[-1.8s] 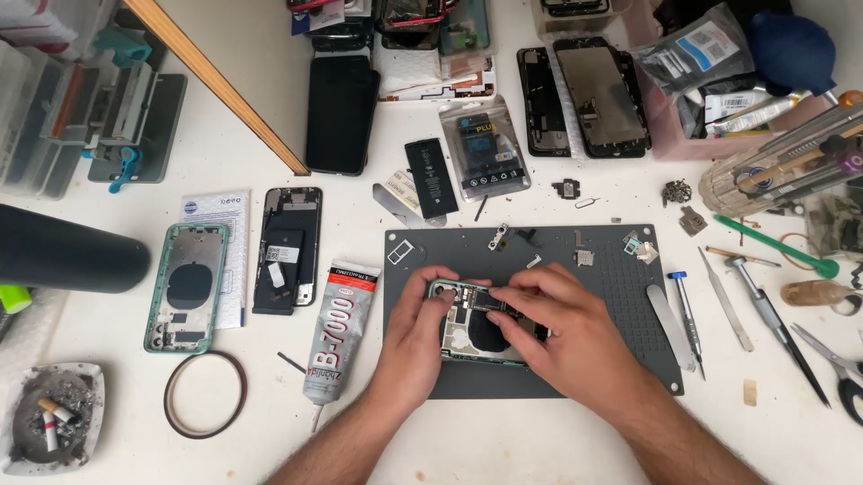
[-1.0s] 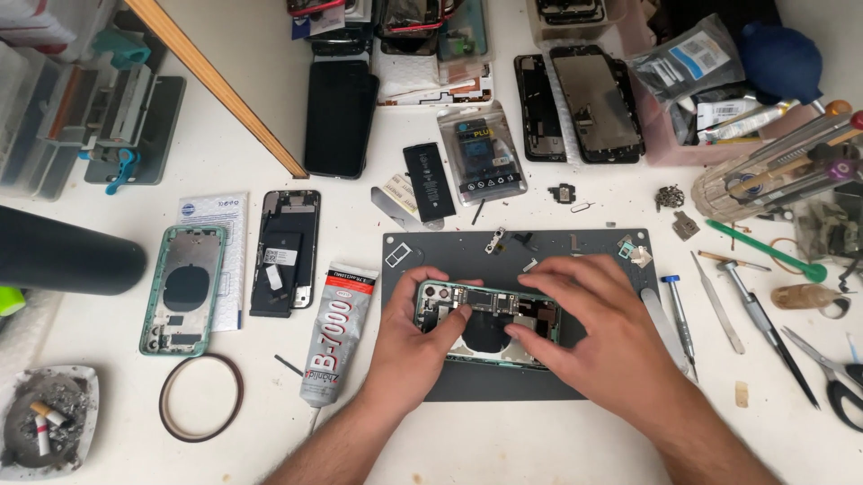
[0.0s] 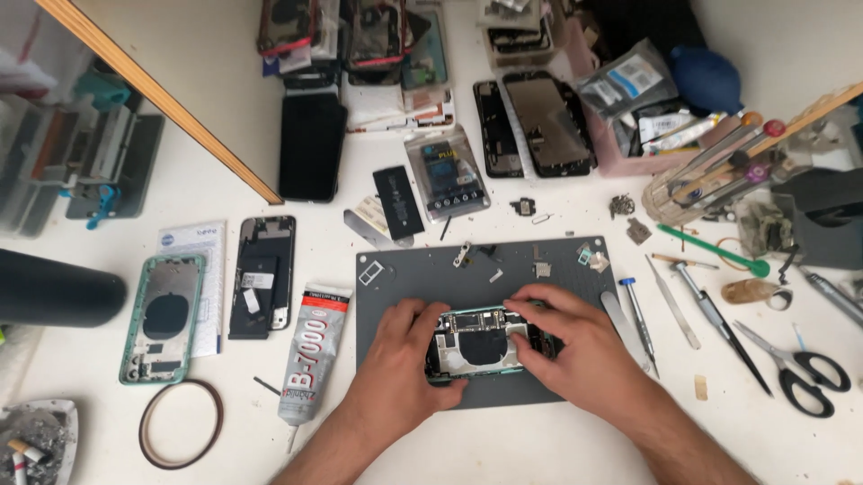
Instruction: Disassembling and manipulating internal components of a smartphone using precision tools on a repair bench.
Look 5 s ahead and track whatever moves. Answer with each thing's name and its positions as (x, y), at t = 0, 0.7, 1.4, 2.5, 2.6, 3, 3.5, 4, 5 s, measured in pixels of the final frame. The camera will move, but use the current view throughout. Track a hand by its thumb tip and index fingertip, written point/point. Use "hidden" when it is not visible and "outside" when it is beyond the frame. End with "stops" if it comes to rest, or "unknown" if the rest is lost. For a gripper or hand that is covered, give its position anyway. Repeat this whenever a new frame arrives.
silver tweezers: (674, 304) (674, 304) (674, 304) (674, 304) (674, 304) (674, 304) (674, 304) (674, 304) (663, 284)
left hand: (462, 385)/(447, 309) (463, 383)/(447, 310) (496, 336)/(491, 313) (489, 327)/(496, 310) (489, 327)/(495, 309) (488, 327)/(496, 310) (487, 327)/(494, 308) (489, 325)/(489, 307) (486, 328)/(483, 316)
right hand: (517, 337)/(507, 306) (505, 328)/(503, 303) (509, 326)/(502, 304) (511, 323)/(508, 306) (514, 321)/(511, 312) (506, 327)/(503, 307) (509, 324)/(508, 309) (511, 323)/(509, 308) (683, 307)/(687, 298)

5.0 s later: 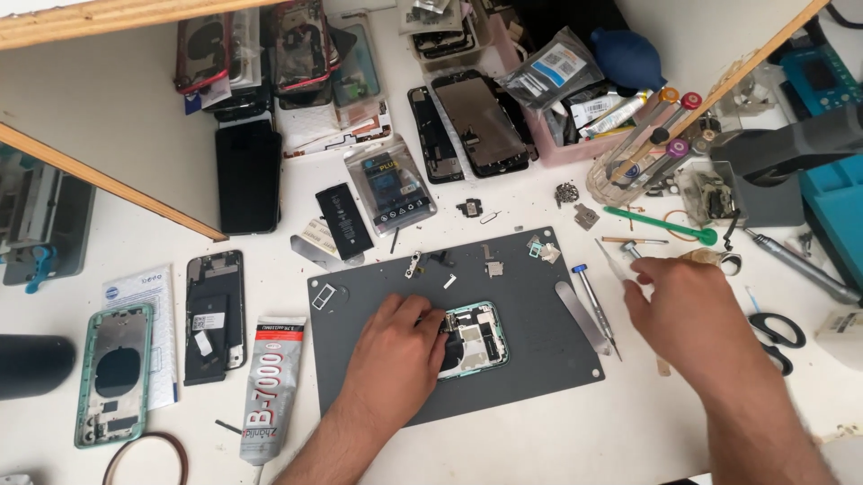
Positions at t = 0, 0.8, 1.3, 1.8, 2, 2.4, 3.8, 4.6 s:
opened green phone with logic board: (457, 342) (454, 342) (454, 338) (453, 337) (452, 338) (452, 338) (446, 341) (436, 345)
silver tweezers: (615, 265) (522, 290) (466, 306) (462, 302) (460, 306) (461, 297) hidden (611, 277)
left hand: (441, 335)/(437, 322) (443, 334)/(439, 320) (440, 336)/(437, 323) (437, 330)/(436, 320) (437, 334)/(438, 319) (437, 333)/(437, 323) (438, 329)/(437, 321) (391, 330)/(415, 302)
right hand: (634, 286)/(638, 276) (543, 298)/(521, 282) (473, 305)/(449, 307) (473, 307)/(457, 317) (475, 311)/(460, 317) (460, 319)/(450, 291) (482, 331)/(475, 324) (609, 278)/(600, 265)

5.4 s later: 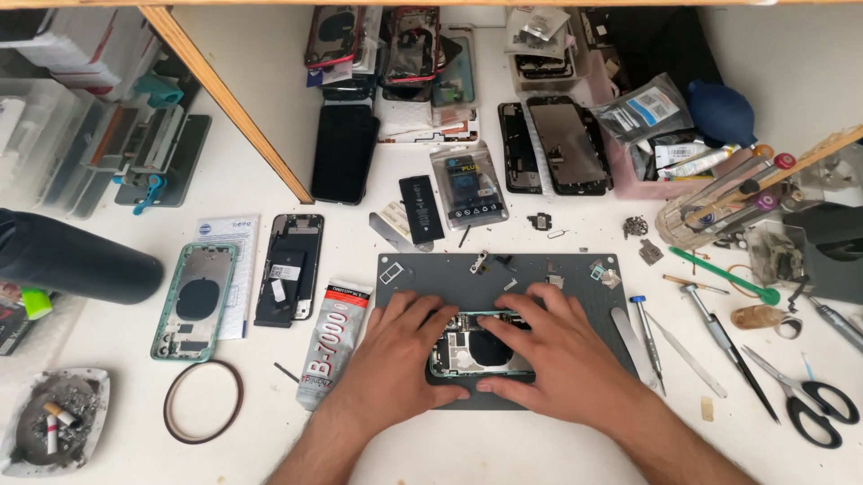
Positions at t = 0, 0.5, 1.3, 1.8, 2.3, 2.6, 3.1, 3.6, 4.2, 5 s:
opened green phone with logic board: (485, 345) (483, 344) (482, 342) (480, 342) (488, 342) (484, 341) (463, 316) (463, 363) (462, 370) (457, 375)
left hand: (464, 398)/(452, 311) (465, 385)/(456, 311) (464, 385)/(446, 328) (464, 385)/(453, 324) (464, 383)/(455, 325) (466, 382)/(457, 311) (473, 330)/(475, 313) (481, 346)/(485, 326) (474, 338)/(472, 352) (472, 347)/(434, 368)
right hand: (481, 388)/(484, 323) (475, 391)/(479, 321) (475, 364)/(481, 329) (486, 344)/(483, 312) (518, 331)/(519, 287) (498, 385)/(493, 311) (458, 366)/(487, 289) (496, 320)/(475, 276) (488, 335)/(470, 298) (481, 348)/(463, 307)

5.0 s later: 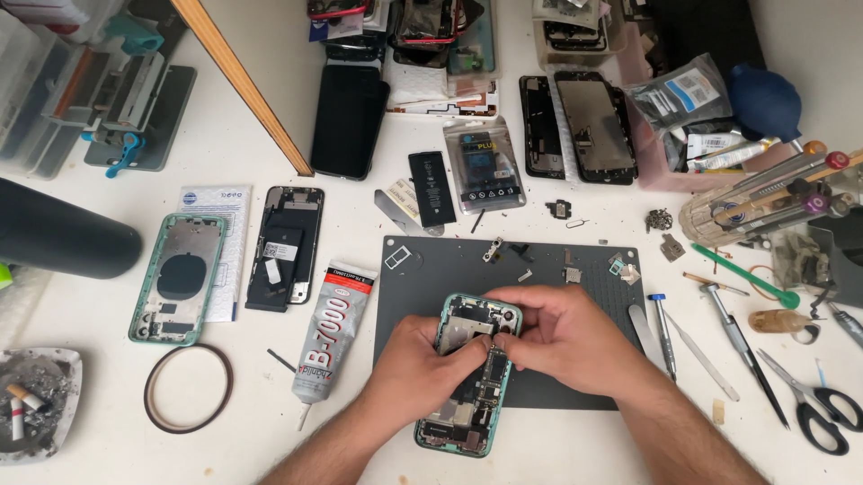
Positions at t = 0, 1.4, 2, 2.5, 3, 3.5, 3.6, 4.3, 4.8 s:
opened green phone with logic board: (471, 375) (471, 383) (470, 385) (471, 385) (475, 372) (474, 376) (474, 376) (475, 362) (469, 321)
left hand: (485, 344)/(446, 366) (493, 356)/(469, 372) (495, 360)/(473, 376) (499, 360)/(465, 376) (491, 349)/(487, 362) (495, 358)/(476, 371) (493, 359)/(481, 369) (486, 344)/(483, 352) (467, 320)/(465, 333)
right hand: (495, 344)/(476, 299) (504, 355)/(476, 321) (507, 365)/(477, 327) (510, 364)/(479, 332) (526, 341)/(491, 296) (519, 363)/(481, 323) (518, 364)/(479, 323) (526, 340)/(494, 282) (465, 387)/(482, 276)

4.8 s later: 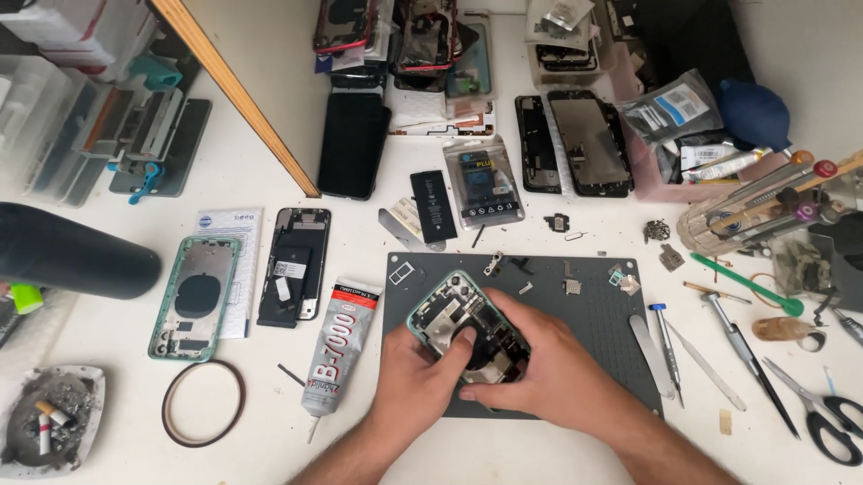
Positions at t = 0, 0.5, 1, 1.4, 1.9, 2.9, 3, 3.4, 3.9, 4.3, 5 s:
opened green phone with logic board: (469, 333) (465, 350) (464, 349) (480, 337) (493, 332) (497, 342) (497, 342) (503, 342) (503, 342) (490, 344) (484, 341)
tiny narrow metal bracket: (526, 287) (526, 287) (526, 287) (526, 287) (526, 287) (526, 287) (526, 287) (520, 290) (512, 295) (488, 309) (482, 318)
left hand: (467, 332)/(465, 344) (449, 326)/(453, 316) (449, 324)/(449, 320) (447, 323)/(457, 289) (481, 353)/(456, 275) (478, 382)/(450, 304) (479, 382)/(450, 304) (483, 385)/(454, 308) (486, 387)/(454, 311) (467, 345)/(460, 318) (471, 359)/(457, 301)
right hand: (466, 397)/(481, 289) (477, 389)/(467, 298) (481, 388)/(466, 304) (499, 385)/(491, 305) (515, 381)/(501, 296) (599, 275)/(589, 264) (579, 283)/(571, 272) (518, 290)/(533, 293) (508, 298)/(513, 302) (498, 314)/(496, 300) (494, 330)/(491, 327)

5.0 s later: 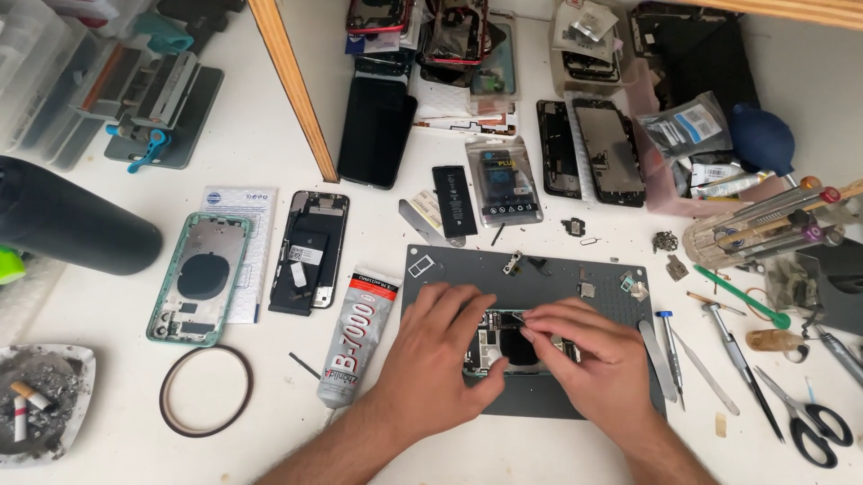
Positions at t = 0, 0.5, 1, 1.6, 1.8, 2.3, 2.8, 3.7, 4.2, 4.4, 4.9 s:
tiny narrow metal bracket: (518, 319) (506, 337) (505, 344) (529, 319) (517, 321) (500, 330) (496, 331) hidden hidden hidden hidden
left hand: (505, 359)/(492, 301) (499, 335)/(505, 342) (499, 338)/(506, 349) (500, 394)/(482, 308) (488, 383)/(480, 305) (502, 391)/(484, 332) (503, 389)/(483, 330) stops
right hand: (528, 332)/(525, 328) (512, 350)/(513, 342) (505, 350)/(514, 350) (534, 330)/(532, 322) (526, 334)/(521, 328) (509, 338)/(509, 341) (505, 337)/(505, 338) (502, 339)/(498, 336) stops

